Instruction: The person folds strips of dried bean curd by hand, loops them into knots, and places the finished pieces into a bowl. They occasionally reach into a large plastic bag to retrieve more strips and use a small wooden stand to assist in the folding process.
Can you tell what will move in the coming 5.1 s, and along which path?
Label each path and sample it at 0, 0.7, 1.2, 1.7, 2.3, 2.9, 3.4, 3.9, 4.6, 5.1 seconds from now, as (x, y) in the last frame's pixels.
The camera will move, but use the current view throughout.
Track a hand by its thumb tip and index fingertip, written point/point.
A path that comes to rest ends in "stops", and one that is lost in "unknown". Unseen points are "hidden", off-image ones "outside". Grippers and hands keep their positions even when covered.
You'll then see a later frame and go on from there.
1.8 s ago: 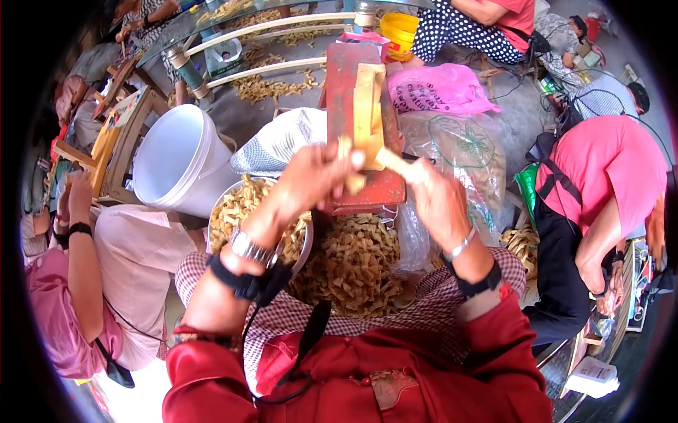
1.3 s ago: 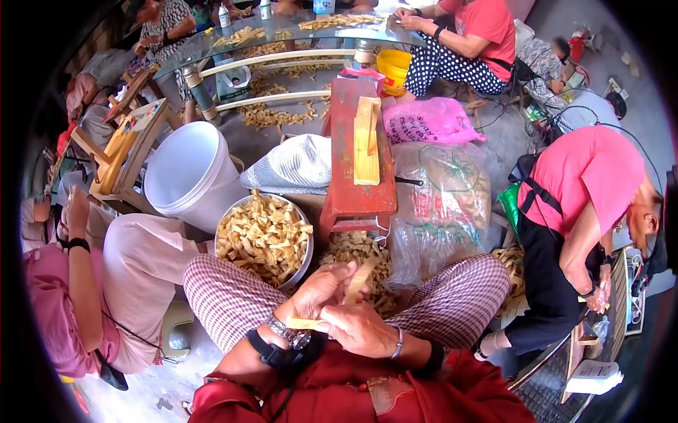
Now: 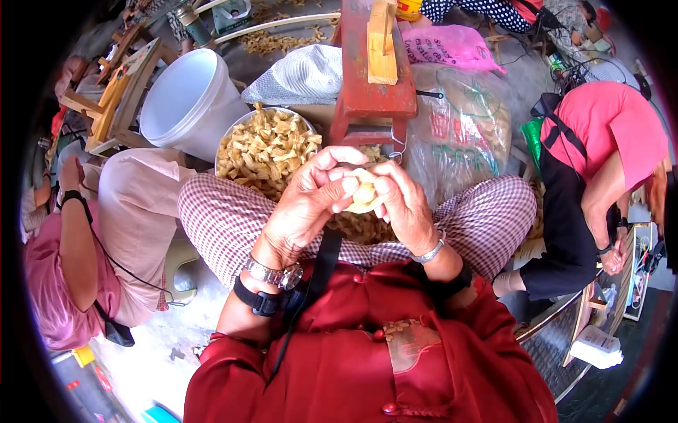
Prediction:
dried bean curd strip: (363, 191) (362, 212) (364, 200) (349, 190) (383, 107) (392, 35) (368, 128) (364, 169) (363, 187) (376, 195)
left hand: (354, 185)/(361, 162) (362, 177)/(395, 190) (366, 172)/(369, 183) (365, 196)/(364, 199) (351, 94)/(356, 94) (374, 23)/(375, 27) (373, 128)/(366, 145) (365, 167)/(374, 182) (367, 193)/(364, 185) (373, 191)/(383, 164)
right hand: (377, 179)/(370, 183) (414, 179)/(388, 179) (402, 192)/(397, 196) (370, 203)/(373, 210) (413, 111)/(419, 125) (417, 42)/(420, 47) (393, 127)/(403, 125) (351, 228)/(350, 231) (368, 179)/(364, 189) (395, 179)/(382, 184)

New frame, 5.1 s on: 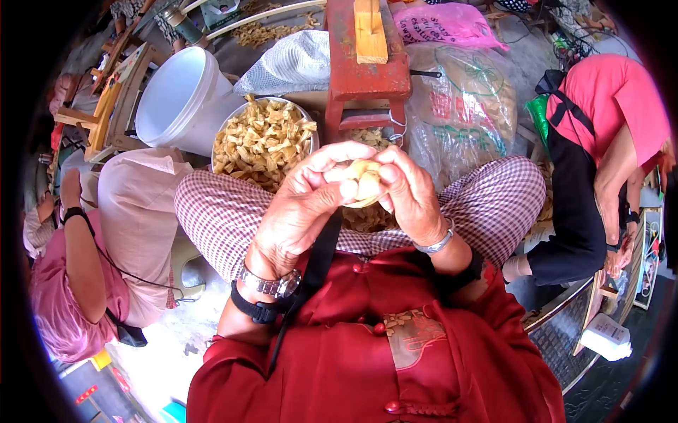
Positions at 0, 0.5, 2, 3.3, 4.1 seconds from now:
dried bean curd strip: (363, 183) (353, 190) (349, 183) (364, 195) (349, 176)
left hand: (357, 179)/(369, 148) (378, 188)/(374, 151) (310, 168)/(312, 173) (346, 213)/(378, 185) (341, 155)/(350, 159)
right hand: (383, 164)/(372, 170) (373, 169)/(363, 168) (387, 198)/(400, 193) (382, 173)/(352, 153) (359, 183)/(365, 170)

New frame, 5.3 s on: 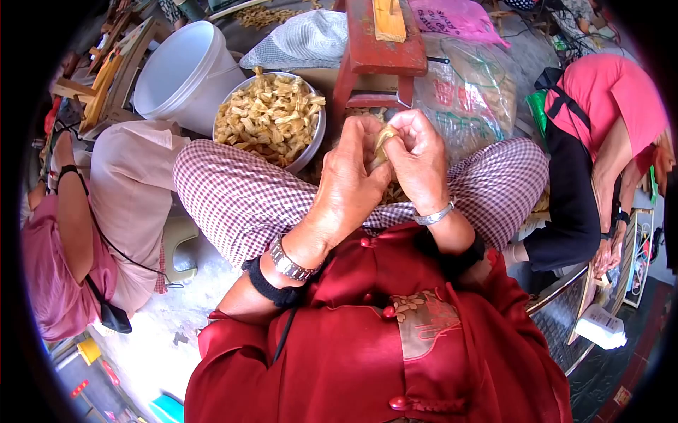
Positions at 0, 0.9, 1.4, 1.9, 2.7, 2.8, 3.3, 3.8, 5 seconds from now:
dried bean curd strip: (381, 145) (394, 151) (397, 136) (410, 133) (406, 30) (407, 13) outside (393, 2) outside
left hand: (385, 154)/(382, 134) (388, 159)/(398, 141) (380, 158)/(379, 117) (381, 153)/(381, 128) (389, 25)/(385, 28) (393, 6)/(388, 10) outside outside outside
right hand: (385, 135)/(390, 129) (412, 125)/(405, 131) (422, 121)/(395, 132) (392, 141)/(390, 140) (429, 27)/(425, 29) (428, 12)/(424, 14) outside outside/(405, 2) outside/(408, 21)

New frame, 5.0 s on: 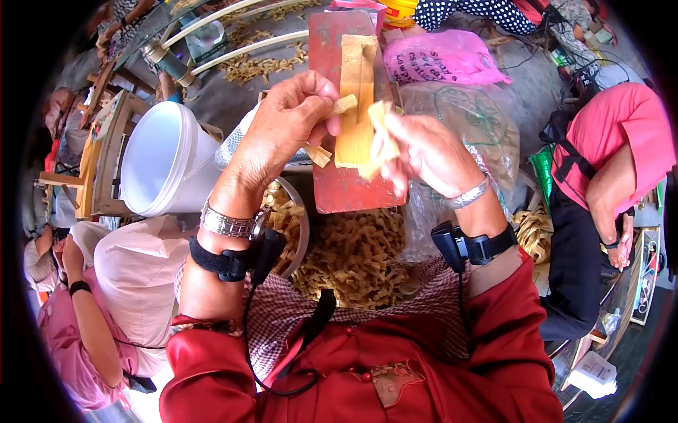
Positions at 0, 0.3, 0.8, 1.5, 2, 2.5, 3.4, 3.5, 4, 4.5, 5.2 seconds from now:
dried bean curd strip: (342, 106) (359, 118) (361, 104) (328, 105) (344, 216) hidden hidden hidden hidden hidden hidden
large clear printed plastic bag of bean curd: (466, 148) (466, 148) (466, 148) (466, 148) (466, 148) (466, 148) (466, 148) (466, 148) (453, 142) stops
left hand: (331, 97)/(337, 99) (356, 108)/(355, 111) (345, 95)/(346, 95) (324, 79)/(328, 98) (354, 202)/(356, 198) (377, 154)/(329, 123) (373, 139)/(336, 106) (378, 137)/(333, 107) (366, 132)/(316, 122) (345, 135)/(316, 127) (347, 129)/(322, 131)
right hand: (396, 111)/(379, 152) (383, 116)/(371, 137) (392, 98)/(387, 98) (425, 86)/(423, 85) (432, 87)/(425, 84) (474, 79)/(464, 73) (522, 96)/(522, 95) (496, 108)/(502, 96) (476, 114)/(475, 102) (462, 109)/(471, 115) (451, 178)/(459, 180)

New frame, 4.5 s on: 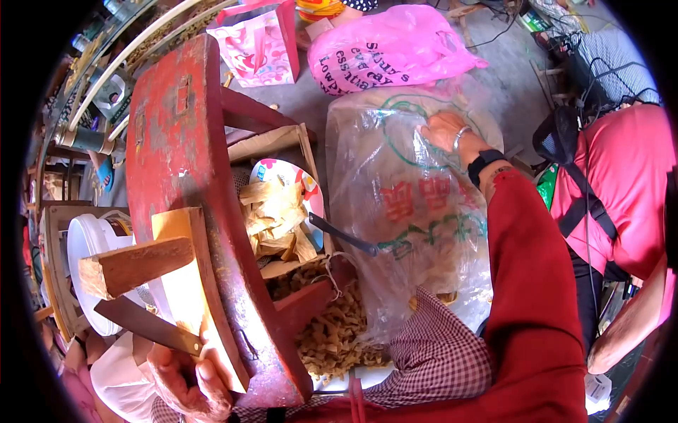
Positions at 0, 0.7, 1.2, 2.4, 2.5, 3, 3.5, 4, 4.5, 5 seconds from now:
large clear printed plastic bag of bean curd: (411, 185) (415, 168) (409, 153) (424, 208) (416, 213) (417, 238) (432, 240) (465, 255) (476, 288) (480, 284)
left hand: (196, 364)/(170, 325) (193, 360)/(178, 332) (174, 378)/(165, 331) (174, 362)/(178, 338) (178, 376)/(176, 349) (401, 374)/(396, 360) (447, 253)/(435, 236) (507, 330)/(504, 321) (563, 399)/(559, 391) (495, 365)/(508, 316)
right hand: (420, 127)/(435, 130) (414, 224)/(425, 221) (448, 82)/(472, 67) (458, 282)/(452, 281) (438, 293)/(435, 290) (425, 269)/(426, 262) (425, 318)/(431, 307) (456, 319)/(479, 293) (512, 327)/(531, 298) (513, 385)/(546, 347)

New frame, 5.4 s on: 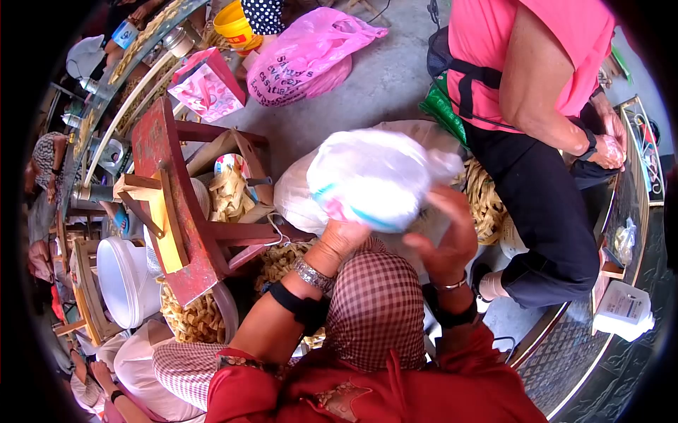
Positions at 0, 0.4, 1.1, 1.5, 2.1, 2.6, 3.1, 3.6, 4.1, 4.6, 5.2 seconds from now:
large clear printed plastic bag of bean curd: (366, 180) (365, 193) (364, 172) (355, 184) (366, 106) (358, 38) (332, 117) (368, 163) (355, 170) (343, 162) (350, 171)
left hand: (388, 207)/(384, 181) (371, 228)/(371, 204) (359, 227)/(352, 198) (332, 221)/(328, 201) (309, 198)/(300, 172) (345, 84)/(337, 68) (287, 53)/(304, 69) (327, 73)/(299, 60) (353, 230)/(351, 203) (352, 234)/(354, 209) (347, 238)/(356, 210)
right hand: (395, 233)/(426, 189) (395, 225)/(395, 179) (365, 200)/(377, 167) (373, 169)/(391, 151) (376, 70)/(391, 42) outside (317, 16)/(324, 4) (357, 147)/(362, 128) (342, 139)/(357, 123) (307, 111)/(303, 93) (307, 163)/(325, 161)

